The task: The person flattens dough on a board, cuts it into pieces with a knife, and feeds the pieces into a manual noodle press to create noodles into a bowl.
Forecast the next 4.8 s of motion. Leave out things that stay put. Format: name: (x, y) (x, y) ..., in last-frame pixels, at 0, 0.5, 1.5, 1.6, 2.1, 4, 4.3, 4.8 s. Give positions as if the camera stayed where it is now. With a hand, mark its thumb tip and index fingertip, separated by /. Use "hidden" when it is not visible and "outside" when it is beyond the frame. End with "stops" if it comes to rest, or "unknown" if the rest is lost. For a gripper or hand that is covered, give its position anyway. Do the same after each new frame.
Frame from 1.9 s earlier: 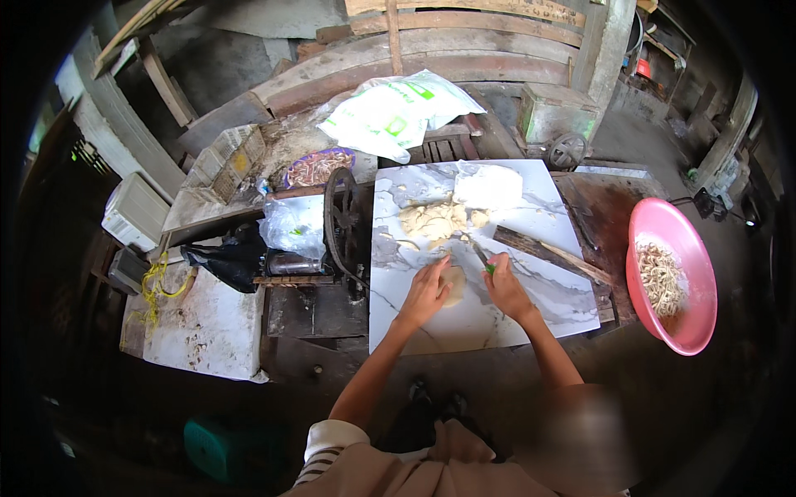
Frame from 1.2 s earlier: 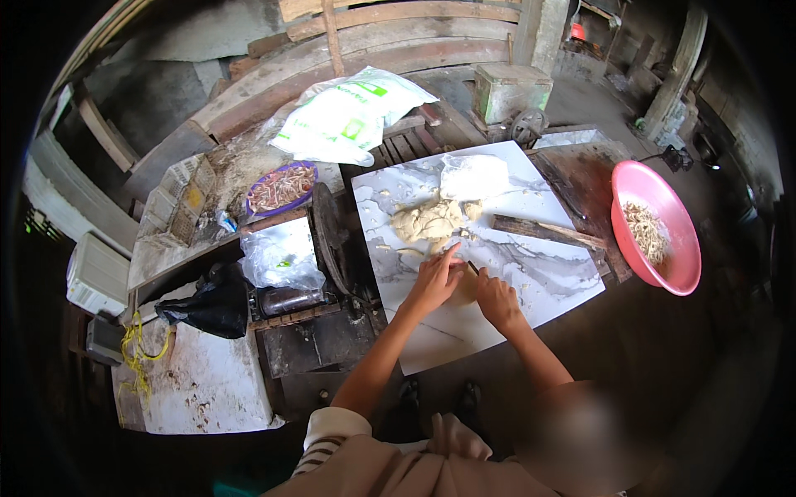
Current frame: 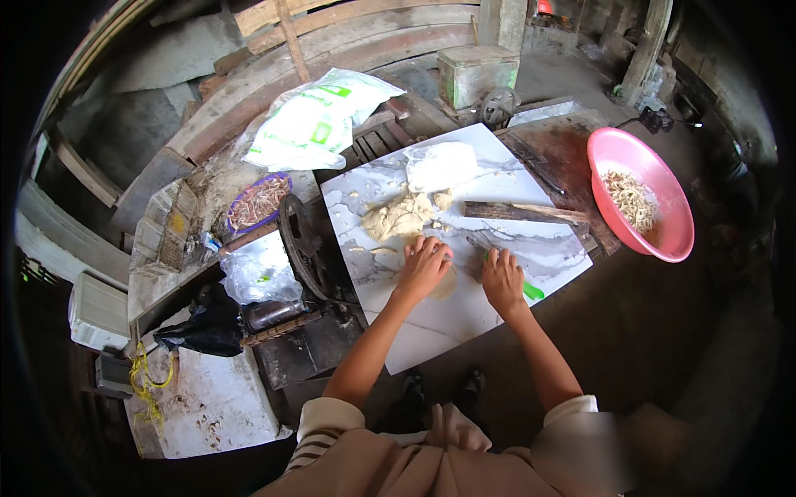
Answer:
green-handled knife: (517, 282) (497, 263) (473, 251) (475, 251) (441, 267) (479, 265) (462, 237) (478, 245)
left hand: (446, 265)/(447, 254) (442, 252)/(438, 247) (406, 278)/(394, 259) (412, 283)/(400, 263) (422, 300)/(409, 270) (419, 287)/(403, 261) (416, 283)/(398, 262) (403, 225)/(384, 212)
right hand: (484, 264)/(490, 254) (449, 253)/(449, 239) (474, 259)/(478, 244) (477, 260)/(479, 246) (442, 278)/(448, 265) (480, 269)/(487, 263) (466, 246)/(469, 232) (415, 238)/(415, 222)

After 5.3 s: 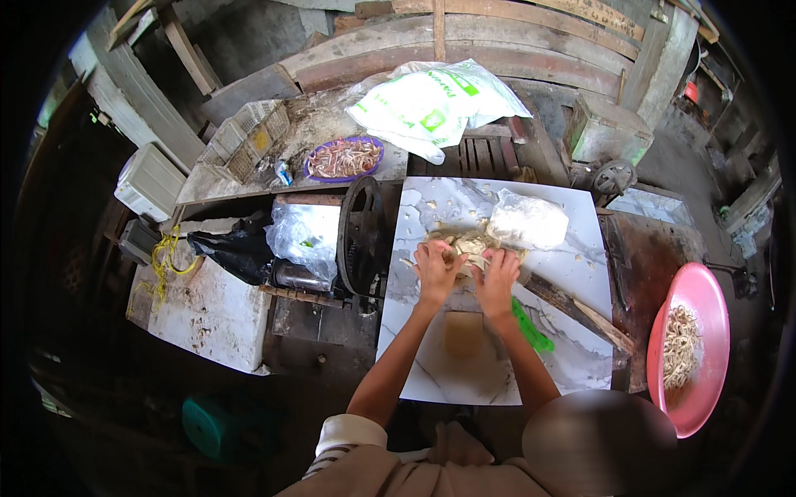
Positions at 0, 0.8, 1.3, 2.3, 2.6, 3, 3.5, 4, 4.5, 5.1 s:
green-handled knife: (522, 319) (494, 322) (479, 335) (483, 338) (481, 336) (484, 335) (505, 338) (551, 316) (528, 314) (528, 314)
left hand: (461, 260)/(445, 248) (476, 376)/(460, 345) unknown
right hand: (474, 271)/(488, 256) (506, 328)/(493, 302) (488, 337)/(454, 325) (491, 337)/(456, 327) (488, 334)/(453, 325) (491, 332)/(454, 326) (517, 336)/(483, 329) (539, 312)/(517, 292) (483, 322)/(480, 301) (474, 316)/(475, 306)

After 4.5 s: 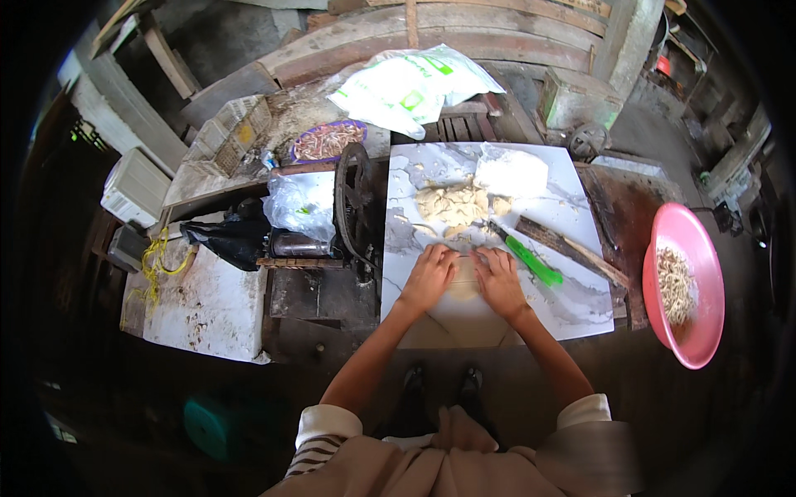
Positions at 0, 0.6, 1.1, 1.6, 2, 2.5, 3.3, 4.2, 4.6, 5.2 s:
flat dough sheet: (464, 271) (463, 271) (469, 273) (630, 313) (703, 365) (725, 289) (717, 200) (712, 202) stops
noodle press crank handle: hidden hidden hidden hidden (765, 249) (765, 249) (765, 249) (761, 223) (737, 193) (714, 240)
left hand: (456, 270)/(457, 254) (459, 262)/(459, 252) (471, 261)/(471, 252) (631, 297)/(630, 292) (706, 355)/(707, 348) (724, 286)/(728, 284) (716, 199)/(722, 197) (715, 206)/(719, 199) (723, 209)/(725, 201) (696, 221)/(692, 215)
right hand: (482, 272)/(476, 250) (472, 266)/(472, 256) (479, 266)/(481, 259) (633, 319)/(642, 299) (707, 369)/(712, 356) (724, 301)/(732, 281) (739, 217)/(745, 204) (752, 205)/(750, 213) (730, 177)/(724, 184) (708, 224)/(702, 234)

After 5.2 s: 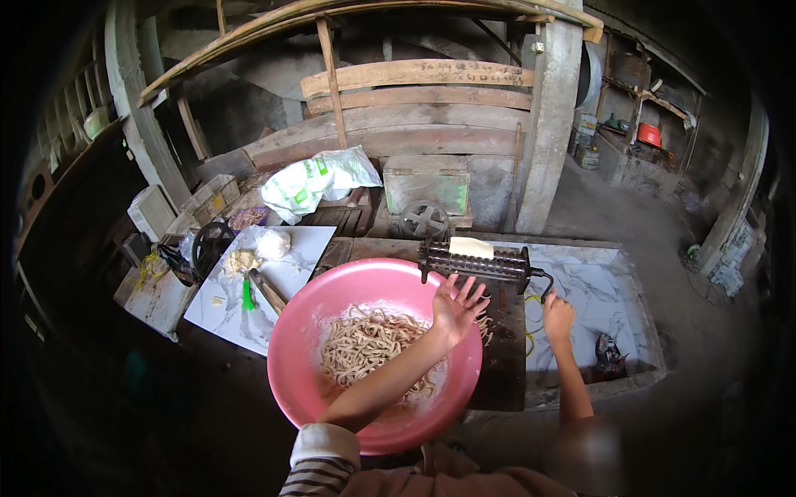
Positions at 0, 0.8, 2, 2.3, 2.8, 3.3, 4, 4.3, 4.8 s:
noodle press crank handle: (556, 311) (616, 281) (585, 338) (591, 326) (581, 335) stops
handful of cut noodles: hidden (471, 280) (463, 283) (454, 308) (389, 331) (369, 331) (381, 319) (388, 314) (385, 322)
left hand: (446, 278)/(461, 273) (447, 264)/(464, 254) (449, 273)/(458, 265) (432, 297)/(447, 291) (372, 318)/(395, 314) (348, 318)/(362, 314) (381, 317)/(382, 305) (377, 310)/(376, 305) (372, 322)/(372, 317)
right hand: (550, 289)/(550, 307) (604, 251)/(608, 276) (573, 323)/(574, 340) (575, 319)/(574, 326) (410, 339)/(401, 332) (388, 337)/(382, 325) (385, 317)/(392, 309) (392, 316)/(395, 311) (390, 324)/(388, 314)

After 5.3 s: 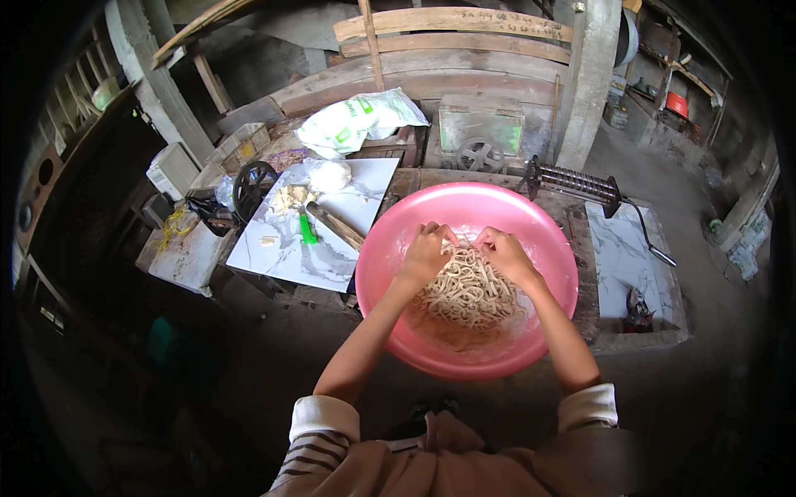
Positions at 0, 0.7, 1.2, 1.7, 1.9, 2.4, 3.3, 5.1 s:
small dough lump: hidden hidden (303, 199) (303, 199) (303, 199) (339, 208) (291, 202) (284, 245)
left hand: (446, 251)/(450, 244) (311, 360)/(310, 357) (293, 419)/(293, 422) (239, 273)/(245, 276) (260, 224)/(263, 224) (312, 204)/(313, 195) (289, 183)/(291, 199) (278, 242)/(276, 236)
right hand: (482, 248)/(478, 247) (345, 374)/(341, 372) (418, 407)/(418, 412) (267, 281)/(265, 281) (289, 214)/(287, 210) (338, 215)/(342, 203) (296, 195)/(298, 195) (286, 247)/(286, 241)

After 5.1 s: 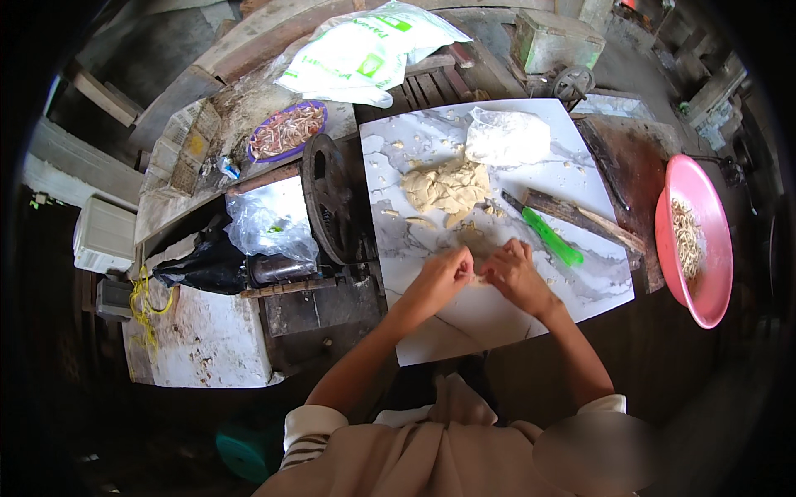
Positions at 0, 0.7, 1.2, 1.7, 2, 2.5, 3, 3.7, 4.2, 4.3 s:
small dough lump: (486, 272) (506, 258) (506, 258) (506, 258) (506, 258) (506, 258) (498, 246) (550, 236) (558, 236) (557, 243)
left hand: (468, 272)/(464, 264) (465, 210)/(454, 163) (467, 199)/(457, 156) (480, 201)/(476, 170) (476, 195)/(475, 170) (472, 194)/(460, 168) (456, 270)/(442, 256) (453, 238)/(457, 221) (465, 221)/(470, 203) (481, 208)/(484, 188)
right hand: (488, 273)/(485, 265) (460, 193)/(466, 163) (472, 189)/(472, 161) (482, 196)/(477, 165) (489, 195)/(483, 172) (510, 208)/(510, 199) (493, 255)/(484, 236) (548, 185)/(531, 210) (566, 179)/(564, 220) (563, 183)/(563, 223)

